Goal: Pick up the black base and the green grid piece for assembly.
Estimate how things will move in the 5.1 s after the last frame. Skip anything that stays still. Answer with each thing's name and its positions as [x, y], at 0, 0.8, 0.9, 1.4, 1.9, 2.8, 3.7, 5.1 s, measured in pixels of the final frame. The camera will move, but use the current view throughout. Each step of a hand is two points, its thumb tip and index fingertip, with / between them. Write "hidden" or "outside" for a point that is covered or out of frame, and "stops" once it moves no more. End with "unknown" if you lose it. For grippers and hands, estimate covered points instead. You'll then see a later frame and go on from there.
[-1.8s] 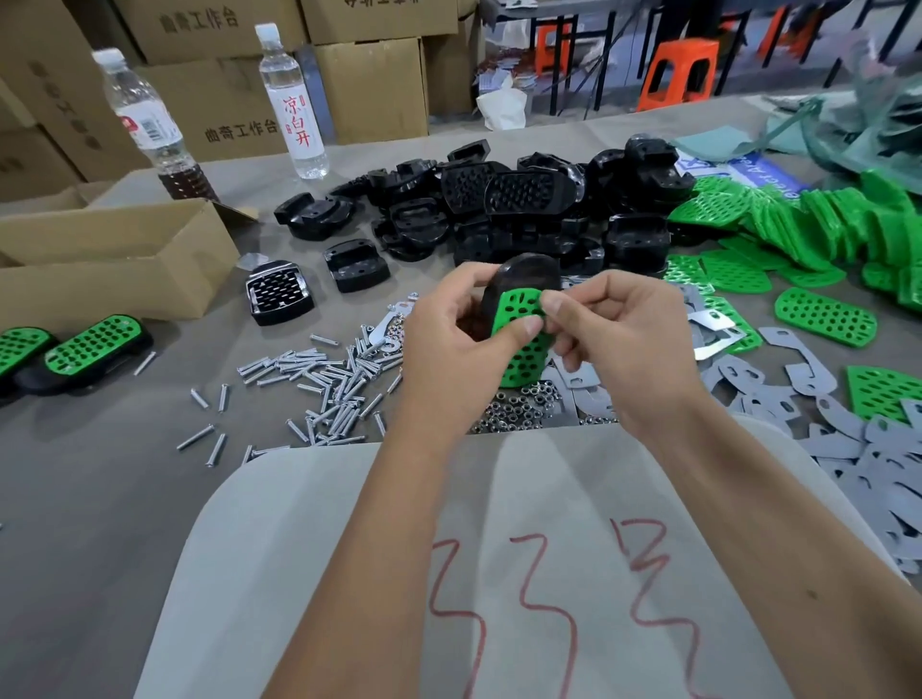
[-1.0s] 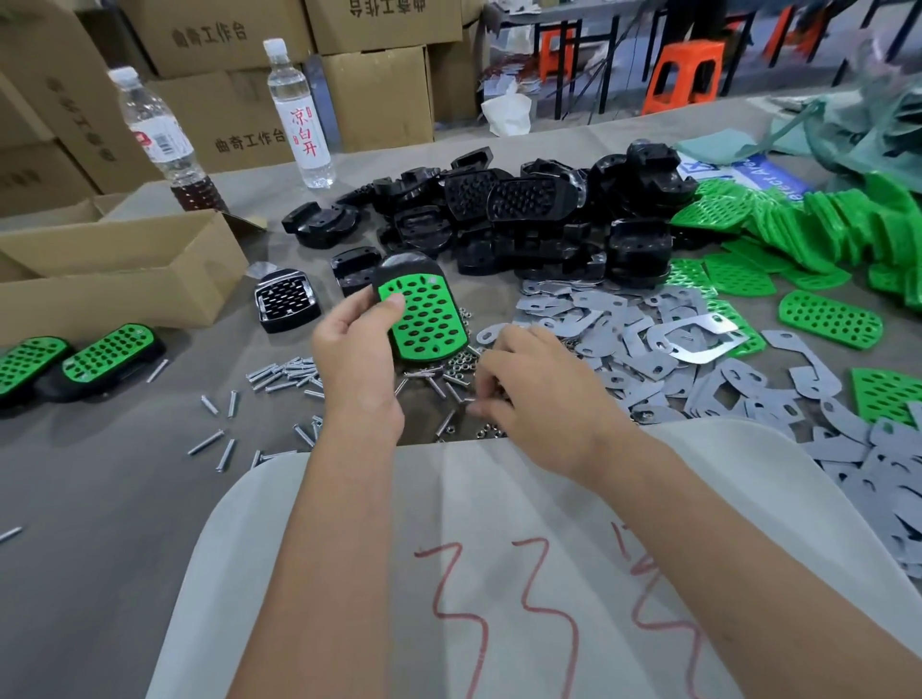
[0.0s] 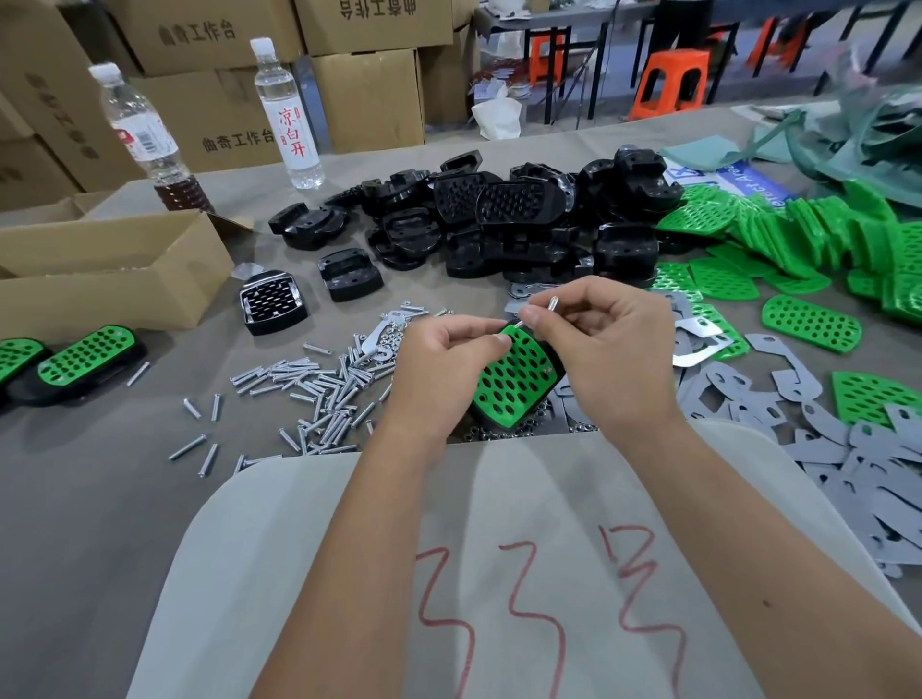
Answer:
black plastic base: [516, 369] [504, 351] [505, 347] [519, 334] [484, 317] [487, 310] [458, 306] [450, 323]
green grid piece: [514, 378] [519, 369] [519, 365] [532, 333] [490, 326] [496, 319] [464, 313] [457, 338]
silver screw: [517, 323] hidden hidden hidden [462, 290] [473, 289] [428, 286] hidden
silver screw: [552, 306] [549, 317] [557, 310] [572, 307] hidden hidden hidden hidden
left hand: [503, 341]/[515, 331] [516, 330]/[510, 313] [515, 333]/[515, 311] [538, 341]/[530, 309] [480, 325]/[451, 306] [493, 331]/[458, 303] [461, 316]/[425, 304] [440, 301]/[425, 308]
right hand: [523, 312]/[530, 309] [525, 318]/[536, 325] [527, 318]/[544, 327] [538, 313]/[552, 328] [523, 303]/[529, 325] [479, 326]/[516, 348] [483, 372]/[503, 323] [474, 368]/[478, 359]

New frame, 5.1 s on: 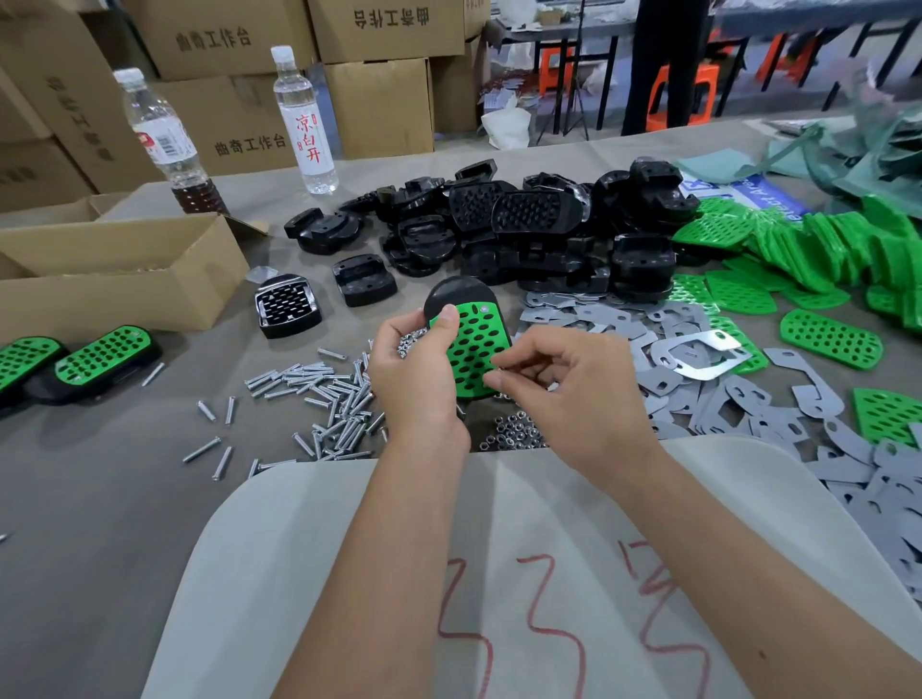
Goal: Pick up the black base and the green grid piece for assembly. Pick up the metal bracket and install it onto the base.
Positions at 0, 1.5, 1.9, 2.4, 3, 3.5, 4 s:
black plastic base: [467, 331] [490, 348] [470, 344] [499, 345] stops
shiny metal brackets: [699, 353] [699, 353] [638, 334] [689, 313] [793, 395] hidden hidden
left hand: [457, 309]/[442, 317] [498, 306]/[493, 321] [472, 348]/[479, 323] [509, 343]/[503, 317] [520, 347]/[511, 319] [517, 346]/[508, 322] [524, 351]/[510, 322]
right hand: [491, 378]/[495, 369] [532, 380]/[517, 354] [614, 317]/[624, 311] [690, 334]/[710, 272] [613, 324]/[647, 303] [675, 343]/[732, 339] [701, 300]/[704, 285]

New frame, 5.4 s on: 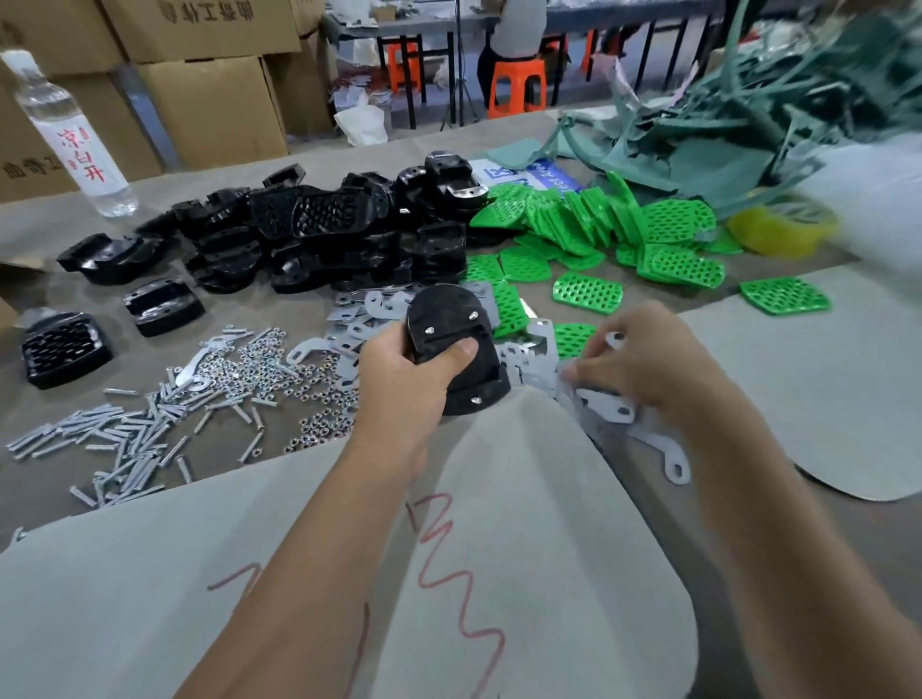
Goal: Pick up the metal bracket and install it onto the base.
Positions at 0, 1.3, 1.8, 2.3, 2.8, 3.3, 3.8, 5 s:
black plastic base: [455, 347] [321, 360] [311, 350] [306, 352] [312, 349] [327, 340] [326, 350] [332, 355]
curved metal bracket: [576, 382] [385, 304] [325, 330] [326, 349] [336, 343] [348, 334] [346, 343] [351, 345]
left hand: [470, 349]/[465, 326] [320, 357]/[322, 340] [319, 351]/[309, 345] [322, 349]/[298, 345] [322, 350]/[302, 342] [322, 351]/[317, 335] [318, 368]/[311, 341] [339, 375]/[313, 351]
right hand: [555, 375]/[592, 371] [405, 307]/[387, 311] [340, 353]/[339, 325] [333, 365]/[347, 381] [345, 353]/[356, 371] [354, 334]/[369, 364] [348, 338]/[359, 364] [352, 334]/[368, 365]

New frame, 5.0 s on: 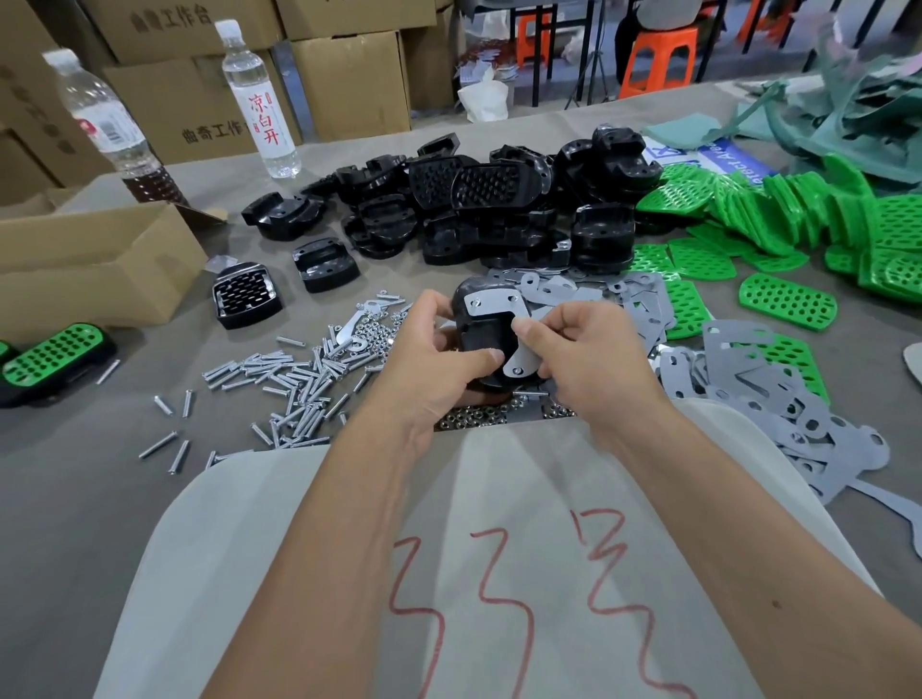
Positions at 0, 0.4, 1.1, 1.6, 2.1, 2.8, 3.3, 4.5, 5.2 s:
black plastic base: [493, 334] [490, 331] [487, 324] [497, 325] [500, 315] [504, 317] [504, 324] [609, 243] [557, 281]
curved metal bracket: [514, 326] [509, 318] [509, 315] [519, 317] [522, 314] [526, 318] [524, 326] [628, 249] [579, 280]
left hand: [499, 356]/[474, 327] [485, 340]/[477, 315] [476, 327]/[477, 314] [484, 323]/[479, 317] [486, 316]/[487, 302] [492, 320]/[493, 305] [499, 312]/[496, 309] [567, 373]/[542, 355] [479, 321]/[462, 341]
right hand: [516, 315]/[528, 350] [511, 308]/[522, 338] [512, 313]/[527, 342] [518, 310]/[536, 341] [518, 311]/[512, 290] [526, 311]/[509, 299] [520, 318]/[510, 302] [602, 266]/[629, 236] [562, 291]/[566, 281]

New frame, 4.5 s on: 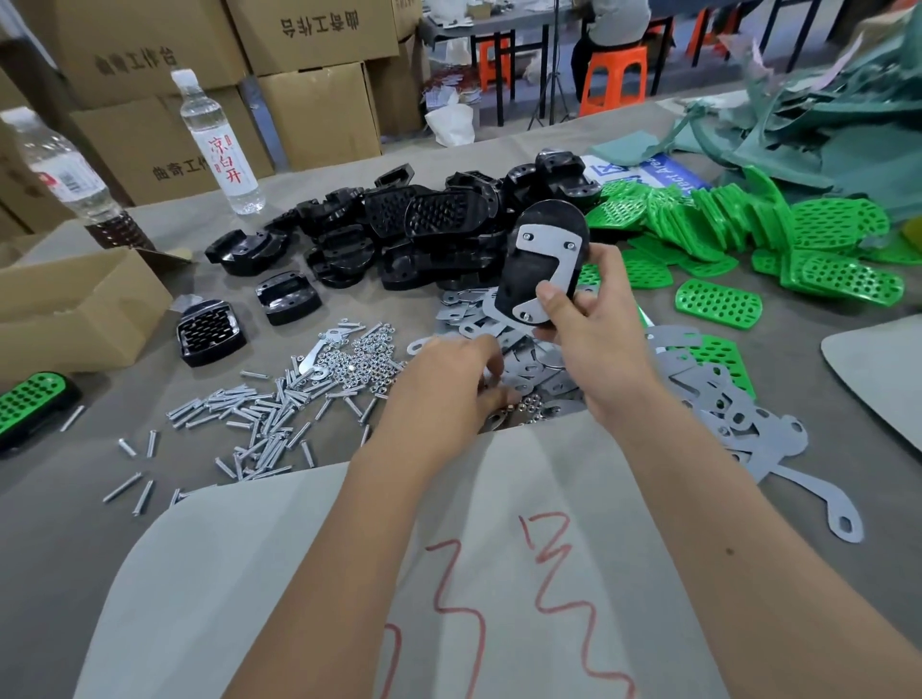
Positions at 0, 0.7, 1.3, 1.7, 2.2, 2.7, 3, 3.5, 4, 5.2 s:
black plastic base: [543, 264] [501, 301] [476, 328] [460, 340] [462, 337] [455, 346] [450, 348] [466, 336] [456, 329] [484, 337]
curved metal bracket: [560, 268] [521, 299] [495, 328] [481, 337] [481, 335] [475, 344] [470, 347] [486, 335] [479, 334] [502, 341]
left hand: [518, 387]/[494, 371] [431, 343]/[419, 363] [406, 315]/[409, 314] [446, 342]/[431, 315] [442, 344]/[427, 315] [414, 312]/[424, 327] [411, 314]/[419, 326] [440, 340]/[428, 306] [442, 343]/[421, 300] [387, 378]/[368, 365]
right hand: [540, 285]/[559, 257] [506, 311]/[511, 301] [479, 340]/[466, 306] [465, 353]/[446, 316] [464, 331]/[442, 310] [459, 332]/[440, 306] [455, 338]/[435, 308] [472, 322]/[456, 308] [463, 332]/[464, 306] [475, 326]/[462, 320]

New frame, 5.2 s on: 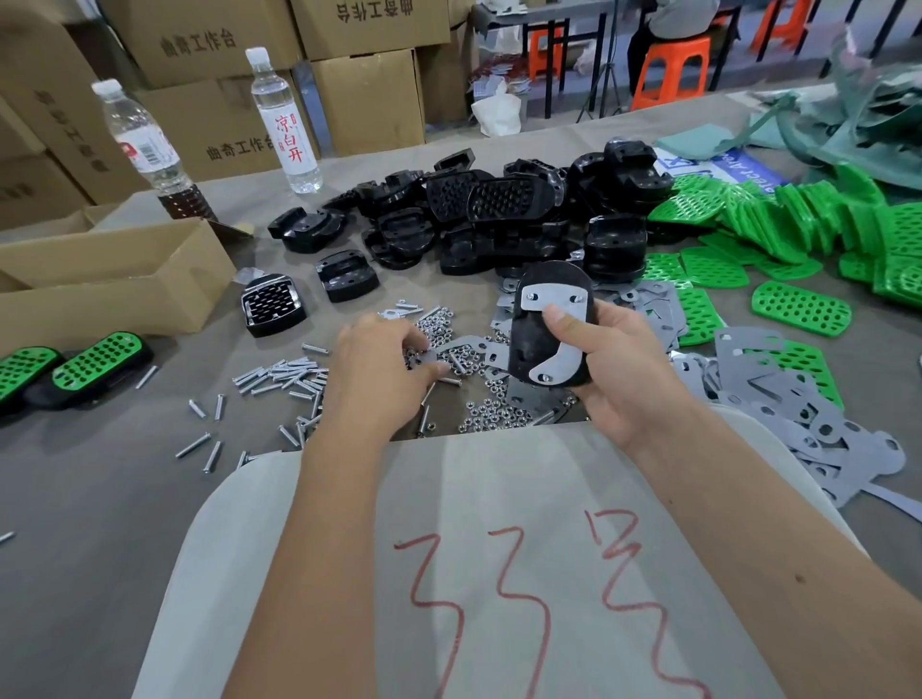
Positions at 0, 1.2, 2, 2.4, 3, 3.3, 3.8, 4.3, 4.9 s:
black plastic base: [552, 324] [555, 321] [538, 334] [539, 336] [537, 330] [524, 336] [519, 340] [487, 311] [492, 312]
curved metal bracket: [571, 330] [571, 326] [559, 344] [558, 345] [557, 343] [545, 347] [539, 350] [509, 308] [515, 307]
curved metal bracket: [467, 350] [468, 351] [512, 342] [515, 344] [514, 340] [503, 343] [500, 348] [470, 318] [477, 316]
left hand: [446, 360]/[427, 345] [440, 296]/[472, 328] [514, 323]/[506, 327] [519, 324]/[493, 335] [526, 318]/[514, 306] [511, 327]/[510, 307] [503, 333]/[510, 329] [470, 305]/[477, 306] [481, 301]/[475, 312]
right hand: [543, 313]/[530, 305] [545, 312]/[535, 299] [542, 318]/[524, 301] [530, 334]/[524, 311] [537, 316]/[521, 291] [527, 320]/[513, 297] [522, 327]/[510, 293] [517, 331]/[501, 327] [523, 329]/[503, 336]

